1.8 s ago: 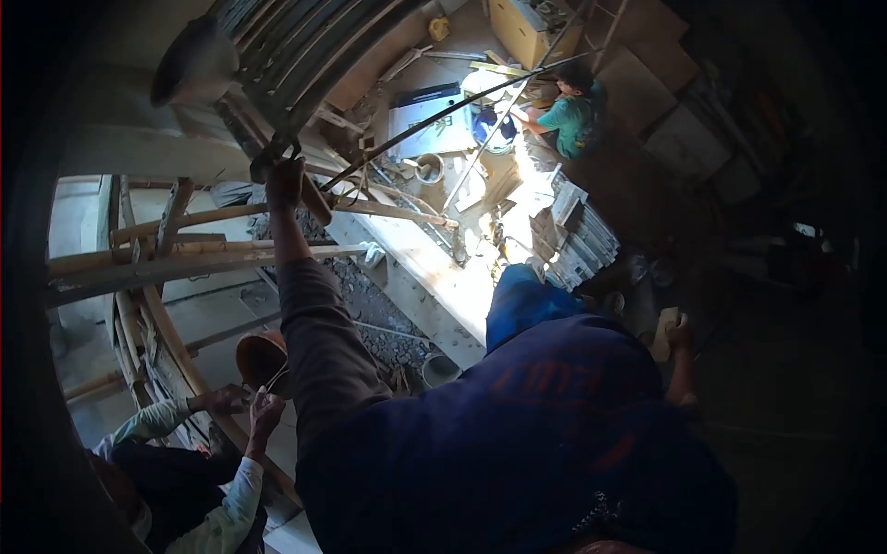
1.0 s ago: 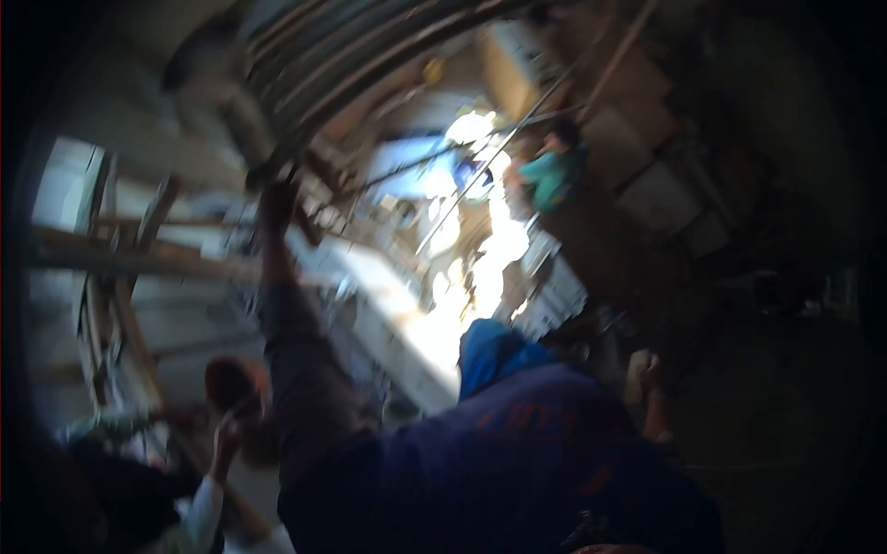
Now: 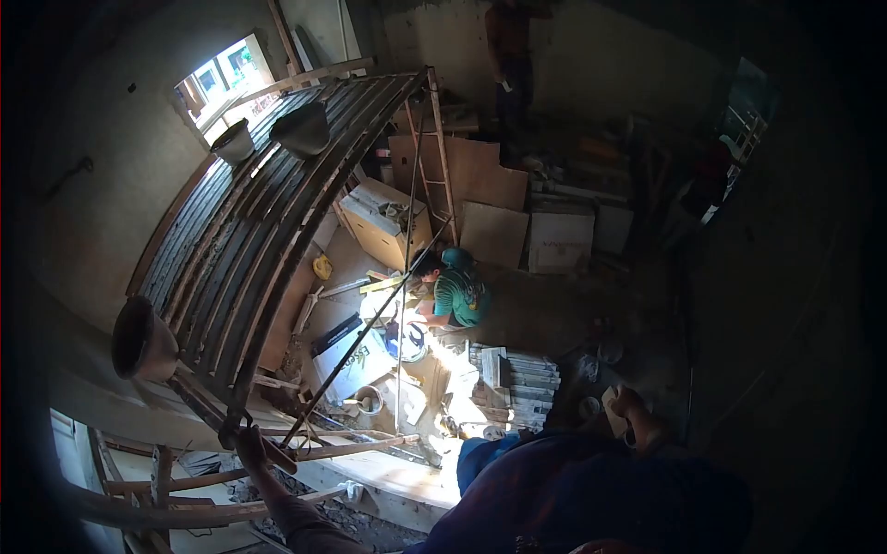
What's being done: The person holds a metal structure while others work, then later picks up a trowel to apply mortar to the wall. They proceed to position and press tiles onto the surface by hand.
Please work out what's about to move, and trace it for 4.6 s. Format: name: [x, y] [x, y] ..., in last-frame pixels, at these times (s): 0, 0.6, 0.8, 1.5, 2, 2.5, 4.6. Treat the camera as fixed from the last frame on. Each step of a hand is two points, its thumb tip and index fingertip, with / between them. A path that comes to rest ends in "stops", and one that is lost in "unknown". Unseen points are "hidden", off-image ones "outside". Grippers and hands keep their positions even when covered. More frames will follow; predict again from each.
wooden plastering float: [614, 411] [610, 408] [612, 408] [612, 407] [616, 422] hidden [600, 392]
right hand: [610, 401]/[619, 391] [607, 399]/[614, 389] [609, 398]/[616, 388] [609, 398]/[617, 386] [610, 413]/[614, 397] [585, 385]/[586, 383] [613, 379]/[605, 374]

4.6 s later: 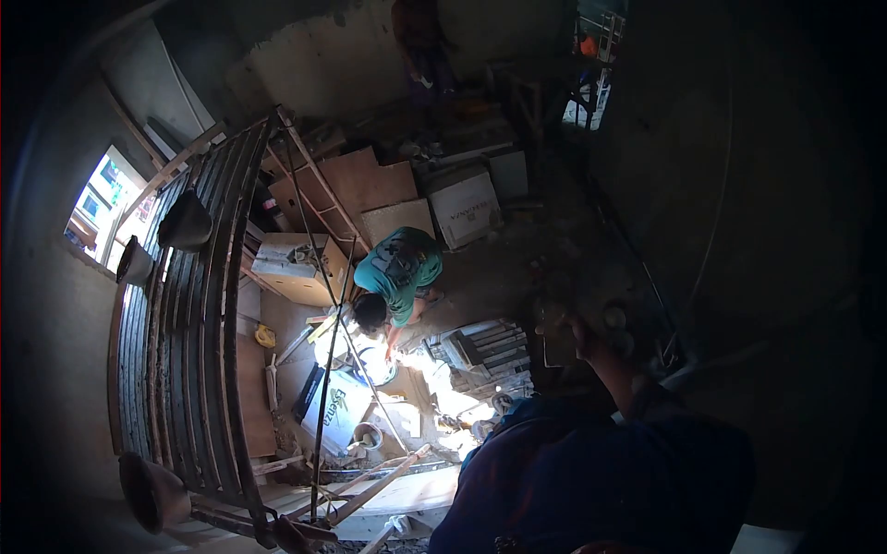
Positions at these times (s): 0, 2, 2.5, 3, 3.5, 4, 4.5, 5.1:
wooden plastering float: [557, 337] [631, 380] [619, 385] [604, 374] [597, 357] stops
right hand: [564, 319]/[554, 318] [617, 371]/[623, 357] [603, 385]/[611, 368] [589, 373]/[598, 359] stops

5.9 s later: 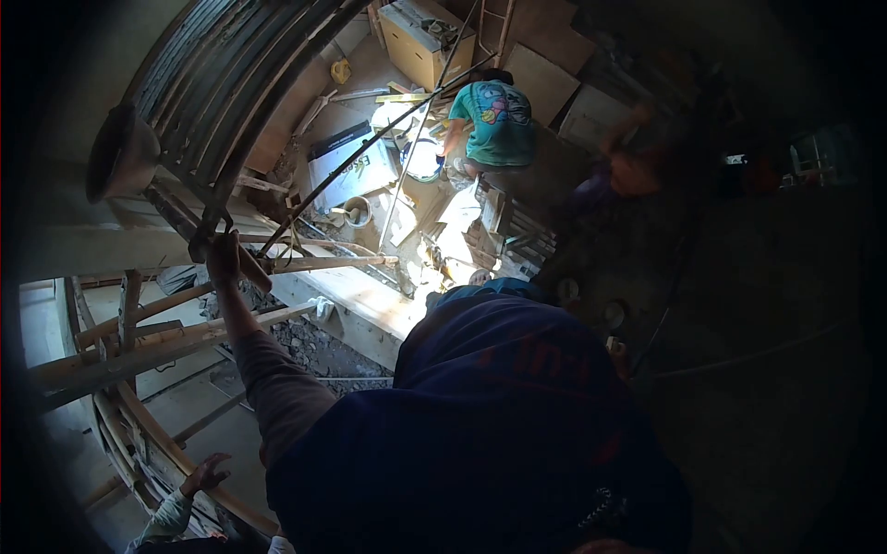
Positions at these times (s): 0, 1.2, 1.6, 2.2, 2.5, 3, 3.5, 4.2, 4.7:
wooden plastering float: [611, 346] [608, 364] [613, 365] [608, 367] [608, 363] [609, 361] [608, 351] [610, 339] [604, 347]

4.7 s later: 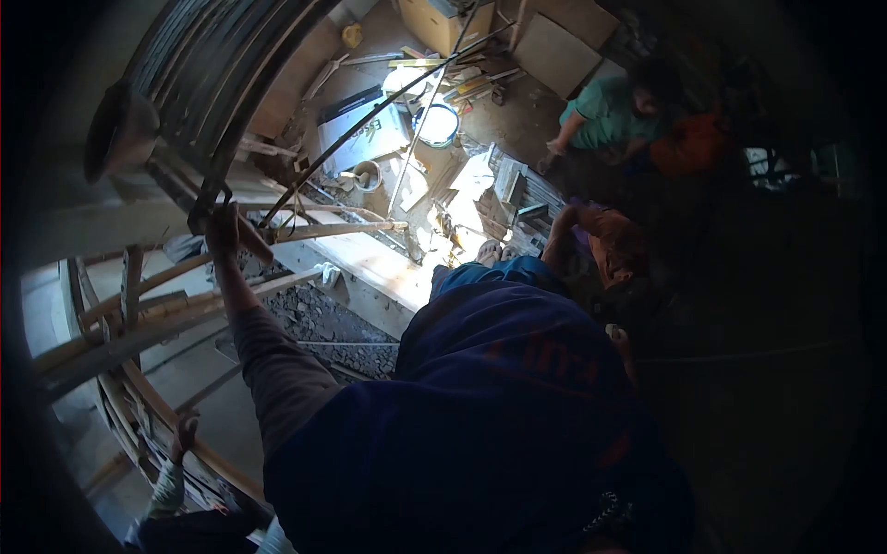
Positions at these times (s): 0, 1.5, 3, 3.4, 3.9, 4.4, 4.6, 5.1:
right hand: [600, 334]/[609, 329] [574, 352]/[574, 347] [600, 344]/[596, 346] [608, 341]/[603, 345] [609, 336]/[603, 342] stops

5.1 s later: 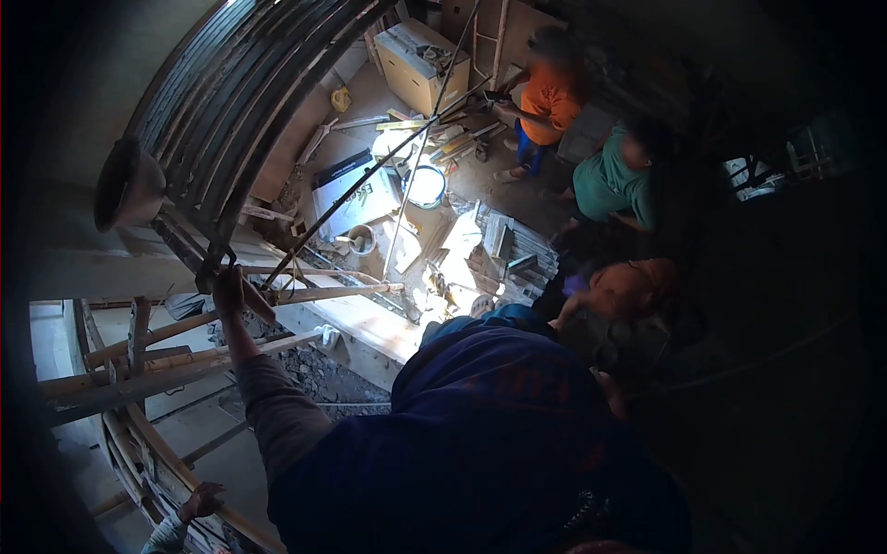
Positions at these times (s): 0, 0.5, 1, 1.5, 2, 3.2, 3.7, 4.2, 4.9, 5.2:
wooden plastering float: hidden hidden hidden hidden [596, 371] hidden hidden [594, 383] [588, 394] [596, 389]

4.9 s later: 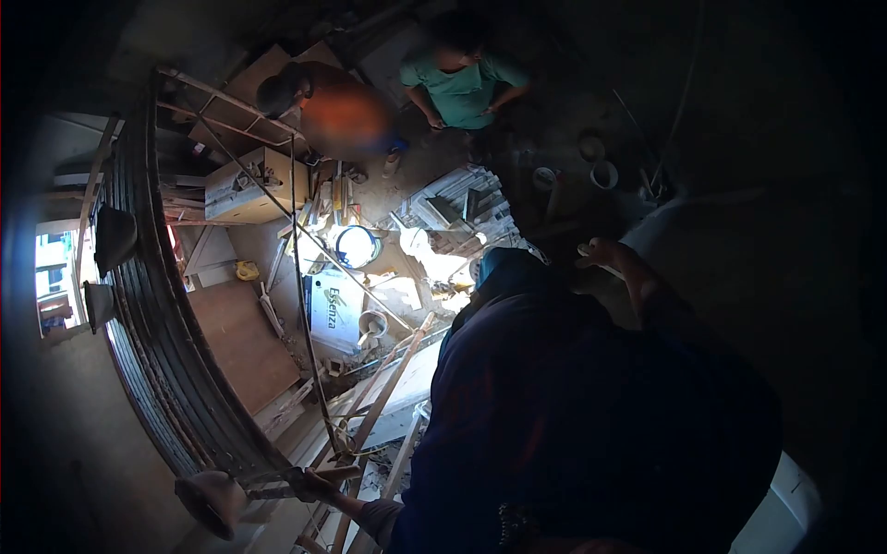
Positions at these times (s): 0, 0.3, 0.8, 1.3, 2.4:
wooden plastering float: [599, 260] [598, 254] [597, 252] [593, 249] [604, 237]
metal trowel: [337, 474] [338, 473] [339, 473] [338, 474] [344, 369]
left hand: [304, 470]/[297, 473] [308, 469]/[301, 470] [309, 470]/[302, 473] [304, 471]/[297, 473] [306, 448]/[299, 450]
right hand: [582, 263]/[594, 247] [580, 260]/[592, 242] [582, 257]/[595, 241] [581, 261]/[590, 243] [595, 252]/[604, 220]

